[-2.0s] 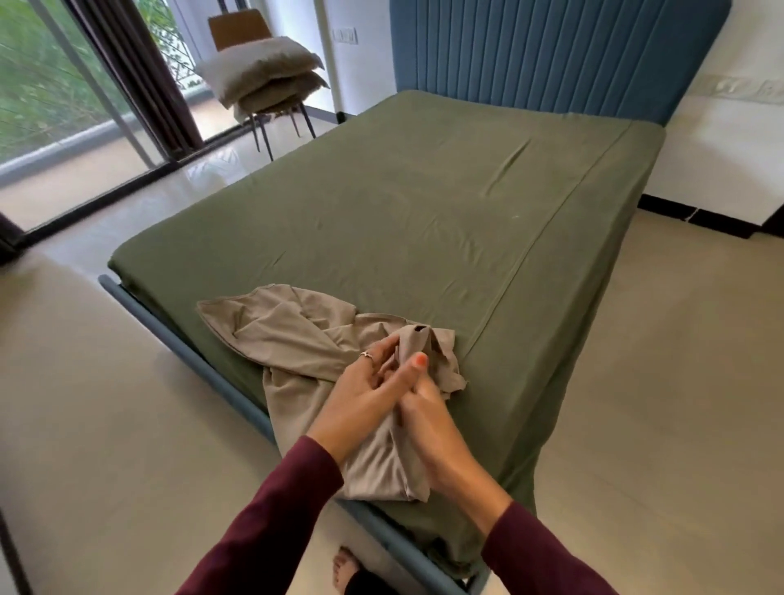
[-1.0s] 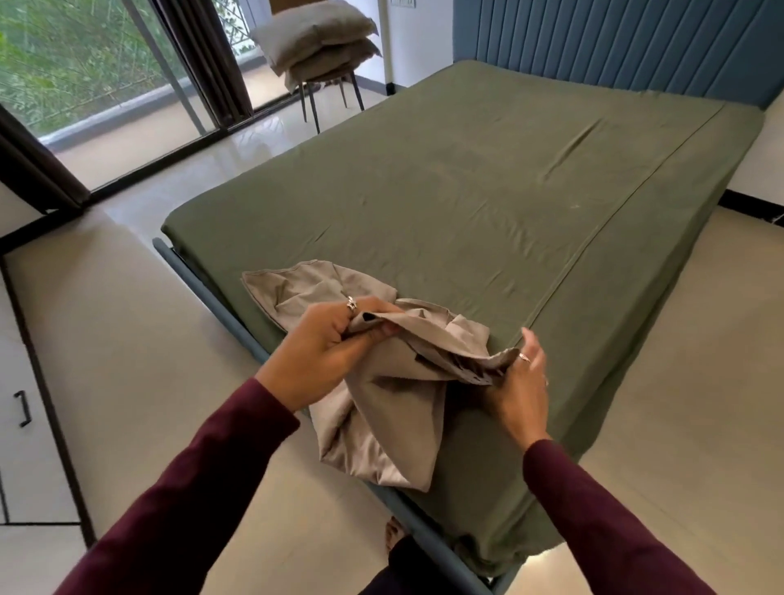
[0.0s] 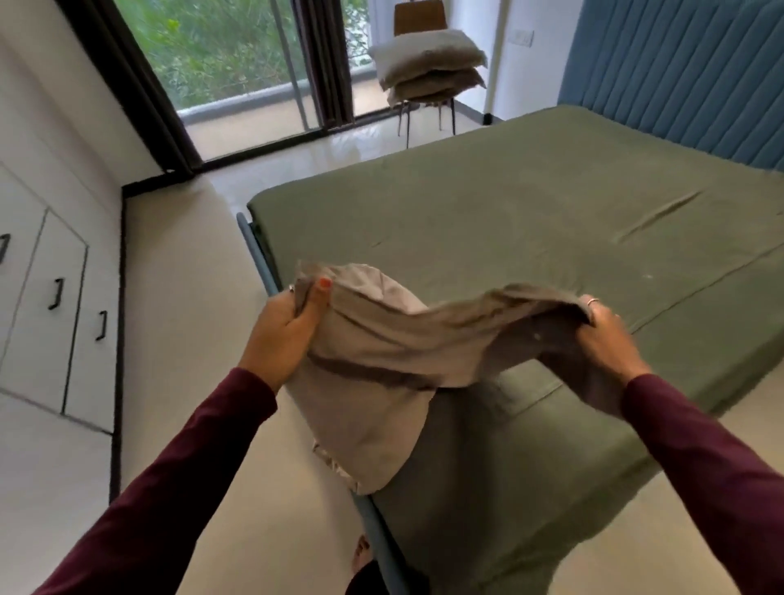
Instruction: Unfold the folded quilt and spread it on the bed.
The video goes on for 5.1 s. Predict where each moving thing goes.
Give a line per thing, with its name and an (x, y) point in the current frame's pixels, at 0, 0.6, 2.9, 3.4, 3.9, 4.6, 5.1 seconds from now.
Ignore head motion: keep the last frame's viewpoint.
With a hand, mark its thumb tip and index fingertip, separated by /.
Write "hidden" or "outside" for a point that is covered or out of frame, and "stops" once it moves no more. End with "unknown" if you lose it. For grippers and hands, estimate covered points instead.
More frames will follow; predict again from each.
beige quilt: (392, 356) (487, 500) hidden (420, 286) (392, 214) (422, 9) (411, 261)
left hand: (334, 273)/(339, 303) outside unknown
right hand: (577, 328)/(566, 318) (713, 529)/(669, 503) unknown

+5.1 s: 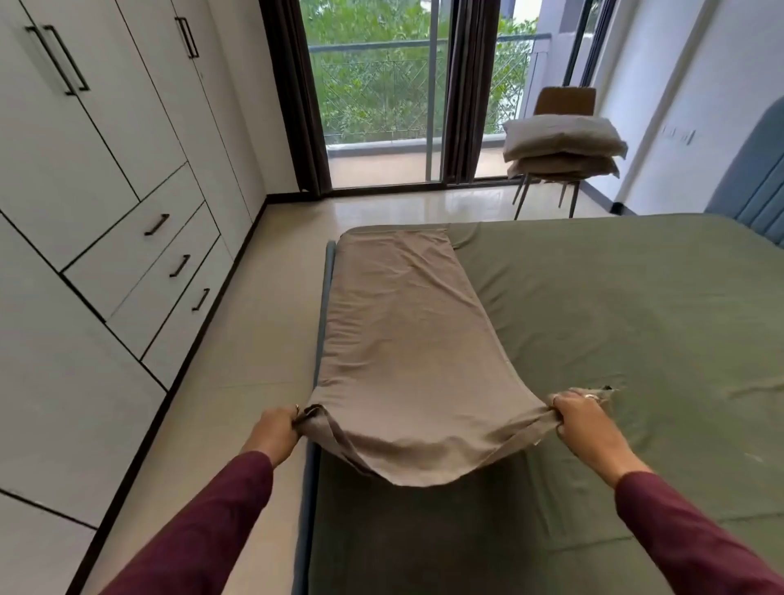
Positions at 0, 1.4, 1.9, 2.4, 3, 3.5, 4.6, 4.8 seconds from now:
beige quilt: (410, 343) (414, 372) (415, 339) (423, 403) (429, 413) (432, 427) (443, 434) (445, 442)
left hand: (294, 429)/(299, 430) (280, 579)/(308, 542) (268, 424)/(291, 398) outside/(311, 559) outside outside outside outside
right hand: (569, 425)/(552, 417) (609, 549)/(579, 514) (645, 388)/(623, 364) (656, 594)/(629, 558) outside outside outside (619, 583)/(621, 584)

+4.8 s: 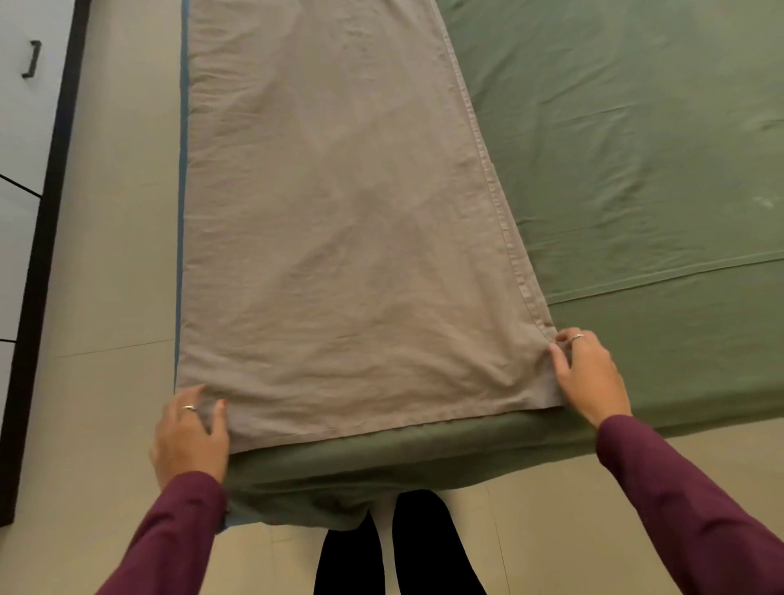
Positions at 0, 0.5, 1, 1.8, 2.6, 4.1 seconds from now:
beige quilt: (343, 202) (343, 196) (340, 196) (348, 197) (384, 224) (392, 152)
left hand: (219, 408)/(202, 396) (191, 407)/(178, 420) (186, 420)/(169, 430) (207, 368)/(193, 397) (198, 440)/(199, 441) (383, 346)/(394, 315)
right hand: (553, 348)/(556, 348) (540, 350)/(555, 359) (547, 364)/(563, 377) (540, 339)/(561, 344) (209, 421)/(212, 372) (502, 340)/(524, 326)

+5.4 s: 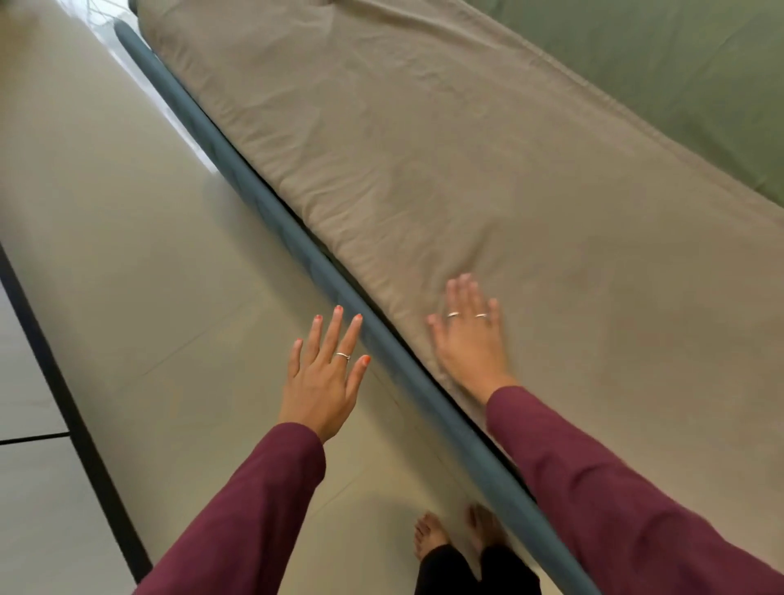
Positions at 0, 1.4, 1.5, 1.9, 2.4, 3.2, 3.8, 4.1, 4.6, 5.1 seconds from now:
beige quilt: (514, 209) (514, 209) (514, 209) (514, 209) (514, 209) (514, 209) (514, 209) (348, 36) outside outside
left hand: (363, 359)/(355, 313) (301, 136)/(299, 109) (280, 122)/(274, 96) (202, 74)/(206, 57) (131, 45)/(140, 28) outside outside outside outside outside
right hand: (437, 314)/(461, 281) (467, 154)/(502, 152) (372, 144)/(401, 139) (327, 115)/(358, 105) (221, 66)/(248, 52) (273, 7)/(308, 4) outside stops

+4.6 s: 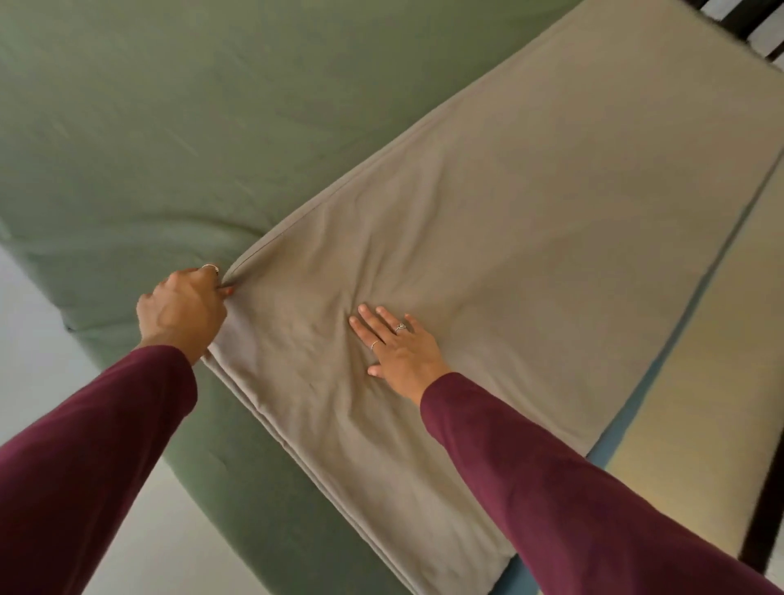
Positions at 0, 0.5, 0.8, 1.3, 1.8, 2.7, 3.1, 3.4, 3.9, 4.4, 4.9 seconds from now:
beige quilt: (527, 245) (525, 254) (505, 255) (507, 255) (519, 269) (491, 305) (475, 305) (474, 301) (455, 303) (447, 310) (447, 313)
left hand: (221, 279)/(209, 292) (202, 290)/(180, 293) (183, 304)/(175, 301) (253, 299)/(221, 298) (237, 276)/(234, 269) (208, 271)/(183, 286) (200, 271)/(173, 286) (200, 273)/(181, 282) (190, 278)/(171, 286) (183, 294)/(172, 288) (204, 301)/(172, 282)
right hand: (366, 362)/(353, 311) (366, 364)/(350, 311) (368, 365)/(351, 311) (371, 370)/(352, 310) (378, 356)/(350, 309) (315, 495)/(336, 465) (350, 526)/(359, 538) (349, 569)/(354, 548) outside outside (479, 567)/(483, 573)

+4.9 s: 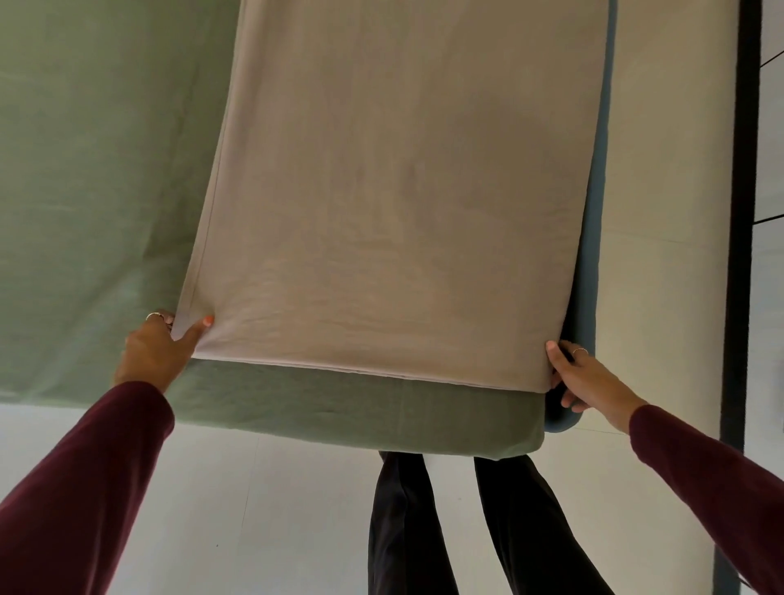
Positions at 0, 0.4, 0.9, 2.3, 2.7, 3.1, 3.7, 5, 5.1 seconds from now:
beige quilt: (404, 178) (401, 179) (410, 171) (401, 128) (393, 110) (390, 109) (401, 142) (376, 174) (384, 170)
left hand: (211, 319)/(173, 325) (231, 317)/(173, 322) (201, 313)/(190, 332) (193, 242)/(190, 273) (197, 227)/(196, 236) (206, 269)/(195, 307) (191, 308)/(173, 313) (181, 307)/(175, 317) (181, 309)/(167, 307)
right hand: (547, 342)/(552, 343) (544, 339)/(539, 346) (606, 332)/(582, 342) (434, 255)/(456, 229) (432, 256)/(452, 236) (434, 254)/(450, 237) (366, 224)/(357, 182) (262, 353)/(231, 333) (307, 292)/(282, 270)

